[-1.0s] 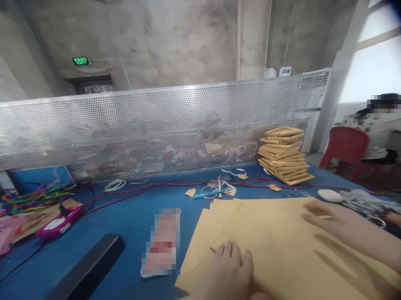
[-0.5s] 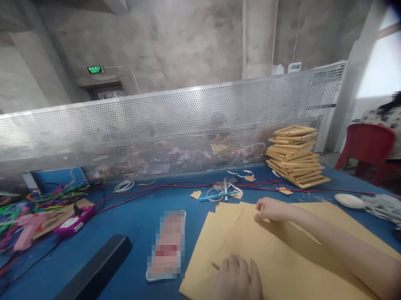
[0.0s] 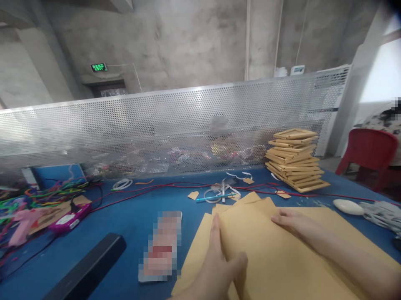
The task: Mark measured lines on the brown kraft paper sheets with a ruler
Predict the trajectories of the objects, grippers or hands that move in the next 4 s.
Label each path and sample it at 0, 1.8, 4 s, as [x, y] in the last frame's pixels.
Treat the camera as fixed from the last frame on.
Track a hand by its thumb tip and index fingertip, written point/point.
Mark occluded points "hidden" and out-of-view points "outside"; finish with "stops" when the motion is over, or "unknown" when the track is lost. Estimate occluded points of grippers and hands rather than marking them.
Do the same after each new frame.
stack of loose kraft paper sheets: [257, 250] [260, 258] [283, 271]
left hand: [243, 253]/[220, 214] [234, 234]/[218, 212] [247, 231]/[245, 216]
right hand: [269, 217]/[273, 222] [267, 223]/[279, 246] [281, 207]/[282, 215]

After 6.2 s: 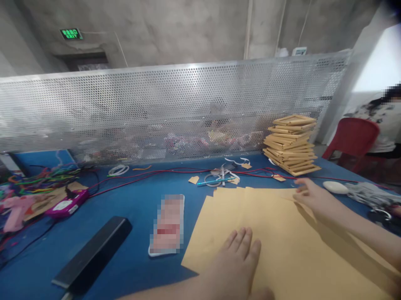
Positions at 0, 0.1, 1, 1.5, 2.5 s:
clear plastic ruler: [222, 174] [222, 174] hidden hidden [234, 232]
stack of loose kraft paper sheets: [276, 242] [238, 233] stops
left hand: [277, 296]/[260, 241] [278, 295]/[260, 241] [265, 275]/[257, 239] [275, 296]/[257, 240] [270, 285]/[266, 255]
right hand: [295, 193]/[289, 185] [278, 179]/[272, 172] [212, 170]/[213, 167] [229, 157]/[225, 149] [234, 234]/[241, 233]

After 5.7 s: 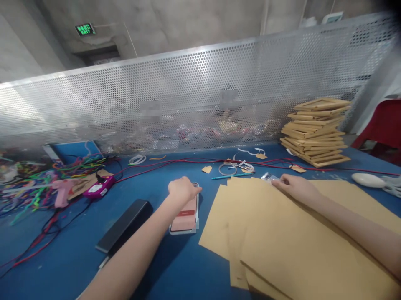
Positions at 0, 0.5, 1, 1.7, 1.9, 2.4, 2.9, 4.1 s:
clear plastic ruler: [271, 179] [273, 180] [274, 181] [312, 186] [328, 190] [327, 189] [327, 189] hidden
stack of loose kraft paper sheets: [288, 238] [288, 238] [288, 238] [303, 242] [302, 241] [286, 238] stops
right hand: [273, 180]/[284, 188] [273, 180]/[282, 188] [273, 180]/[284, 188] [298, 170]/[302, 176] [305, 175]/[308, 177] [296, 224]/[273, 198] [328, 293]/[267, 219] [296, 183]/[294, 179]

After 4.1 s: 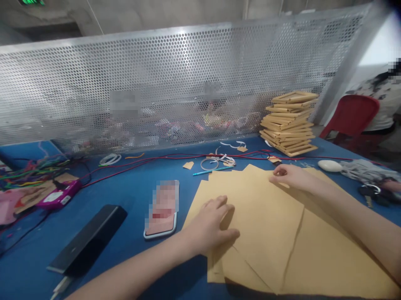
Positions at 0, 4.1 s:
stack of loose kraft paper sheets: [262, 227] [252, 206]
left hand: [239, 234]/[235, 209] [214, 188]/[216, 188]
right hand: [271, 173]/[270, 170] [307, 249]/[285, 240]

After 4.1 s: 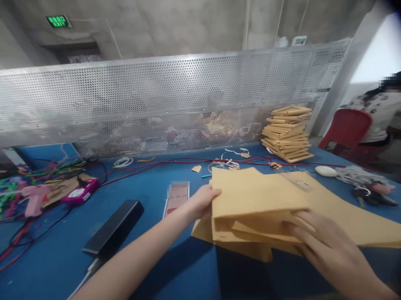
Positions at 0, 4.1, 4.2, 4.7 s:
stack of loose kraft paper sheets: [257, 204] [279, 218] [283, 218] [299, 227]
left hand: [224, 186]/[225, 187] [225, 187]/[226, 185] [225, 189]/[227, 186] [254, 194]/[254, 198]
right hand: [305, 233]/[286, 227] [298, 178]/[309, 183] [296, 179]/[305, 184] [298, 193]/[305, 187]

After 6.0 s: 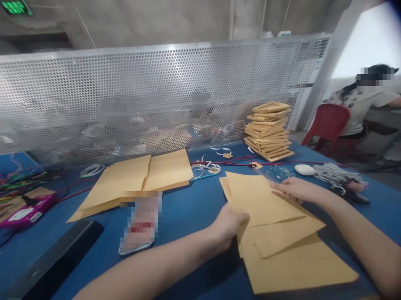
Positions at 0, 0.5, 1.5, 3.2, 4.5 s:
clear plastic ruler: [274, 182] hidden hidden [263, 184] [228, 219]
stack of loose kraft paper sheets: [276, 225] [220, 207] [230, 197] [238, 230] [237, 226]
left hand: [253, 220]/[254, 203] [202, 200]/[204, 190] [218, 205]/[215, 193] [205, 239]/[194, 256] [223, 269]/[230, 242]

